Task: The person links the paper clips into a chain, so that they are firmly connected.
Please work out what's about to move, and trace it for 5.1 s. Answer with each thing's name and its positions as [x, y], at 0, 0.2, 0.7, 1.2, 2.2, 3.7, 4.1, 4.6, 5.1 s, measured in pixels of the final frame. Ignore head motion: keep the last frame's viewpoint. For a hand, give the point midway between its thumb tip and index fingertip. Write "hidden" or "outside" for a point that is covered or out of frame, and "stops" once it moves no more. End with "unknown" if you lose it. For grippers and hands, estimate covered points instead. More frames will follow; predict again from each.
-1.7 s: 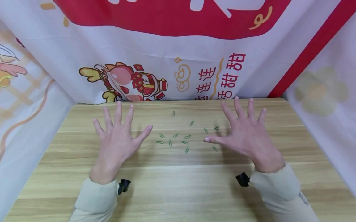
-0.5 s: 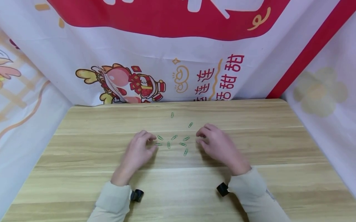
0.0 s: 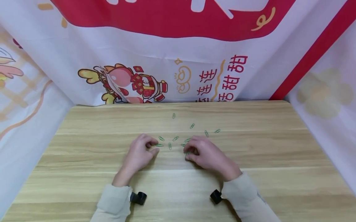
green paper clip: [160, 146] [160, 146] [160, 145] [161, 145] [167, 132] [180, 126] [181, 127] [181, 127] [184, 128]
green paper clip: [187, 154] [187, 154] [189, 153] [189, 155] [193, 136] [188, 127] stops
left hand: [156, 147] [156, 147] [156, 146] [155, 147] [163, 131] [174, 126] [175, 125] [175, 125] [178, 126]
right hand: [182, 155] [183, 155] [186, 153] [186, 154] [191, 137] [188, 127] [189, 126] [188, 127] [185, 128]

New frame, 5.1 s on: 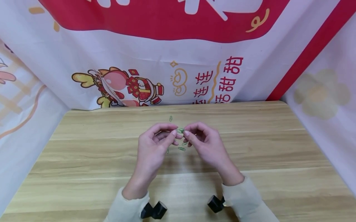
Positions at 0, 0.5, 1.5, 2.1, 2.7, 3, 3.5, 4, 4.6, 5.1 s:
green paper clip: [180, 131] [181, 131] [181, 139] [181, 131] [182, 129] [179, 127] [181, 130] [182, 131] [183, 136] [179, 143]
left hand: [174, 129] [176, 131] [178, 142] [176, 133] [178, 132] [175, 130] [175, 132] [176, 134] [180, 136] [178, 138]
right hand: [181, 131] [182, 131] [182, 137] [187, 128] [186, 128] [186, 130] [190, 127] [190, 125] [184, 132] [188, 135]

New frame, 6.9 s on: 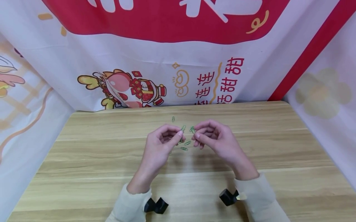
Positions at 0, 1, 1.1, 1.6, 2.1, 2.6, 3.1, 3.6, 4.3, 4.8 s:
green paper clip: [183, 128] [189, 133] [189, 133] [185, 130] [188, 137] [189, 141] [188, 141] hidden hidden hidden
green paper clip: [193, 130] [192, 128] [192, 128] [190, 131] [193, 131] [192, 135] [191, 136] [187, 135] [181, 131] [182, 130]
left hand: [180, 132] [185, 136] [185, 136] [181, 133] [184, 140] [186, 141] [186, 140] [184, 140] [178, 134] [178, 133]
right hand: [192, 132] [191, 129] [190, 129] [191, 130] [196, 126] [192, 129] [189, 132] [191, 131] [204, 137] [205, 138]

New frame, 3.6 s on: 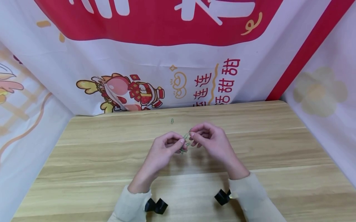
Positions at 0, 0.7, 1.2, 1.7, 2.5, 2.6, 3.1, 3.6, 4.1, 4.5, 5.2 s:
green paper clip: [185, 136] [179, 132] [180, 132] [175, 130] [176, 130] [176, 130] [179, 130] [182, 132] [183, 132] [183, 132] [179, 132]
green paper clip: hidden [205, 137] [203, 138] [203, 138] [201, 133] [199, 130] [194, 125] [188, 126] [186, 127] [185, 128] [185, 130]
left hand: [182, 141] [176, 135] [176, 134] [173, 133] [172, 134] [173, 134] [176, 135] [179, 136] [179, 136] [179, 137] [176, 135]
right hand: [189, 132] [203, 138] [203, 139] [203, 140] [199, 134] [199, 133] [192, 128] [186, 130] [185, 132] [184, 133] [187, 132]

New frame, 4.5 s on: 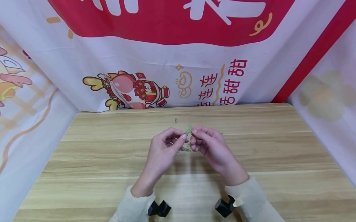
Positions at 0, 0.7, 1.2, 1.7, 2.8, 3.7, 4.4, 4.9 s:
green paper clip: [188, 132] [184, 132] [189, 139] hidden hidden hidden hidden hidden
green paper clip: [190, 128] [190, 130] [191, 134] [189, 136] [182, 131] stops
green paper clip: [187, 150] [187, 150] [187, 150] [187, 150] [186, 151] [186, 151] [192, 136] [192, 129]
left hand: [184, 136] [180, 135] [187, 140] [185, 138] [177, 134] [176, 133] [179, 134] [180, 134]
right hand: [189, 133] [191, 131] [192, 131] [189, 134] [184, 151] [185, 152] [191, 137] [192, 131]

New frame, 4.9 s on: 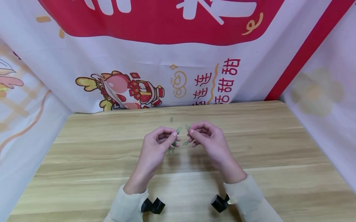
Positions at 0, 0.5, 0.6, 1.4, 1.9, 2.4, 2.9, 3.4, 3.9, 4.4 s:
green paper clip: [179, 130] [179, 130] [179, 130] [179, 130] [183, 134] [184, 134] [185, 136] stops
green paper clip: [187, 128] [186, 127] [185, 127] [185, 129] [188, 131] [189, 132] [189, 132] [191, 134] [191, 134] [188, 136]
left hand: [175, 133] [175, 133] [175, 133] [175, 134] [178, 137] stops

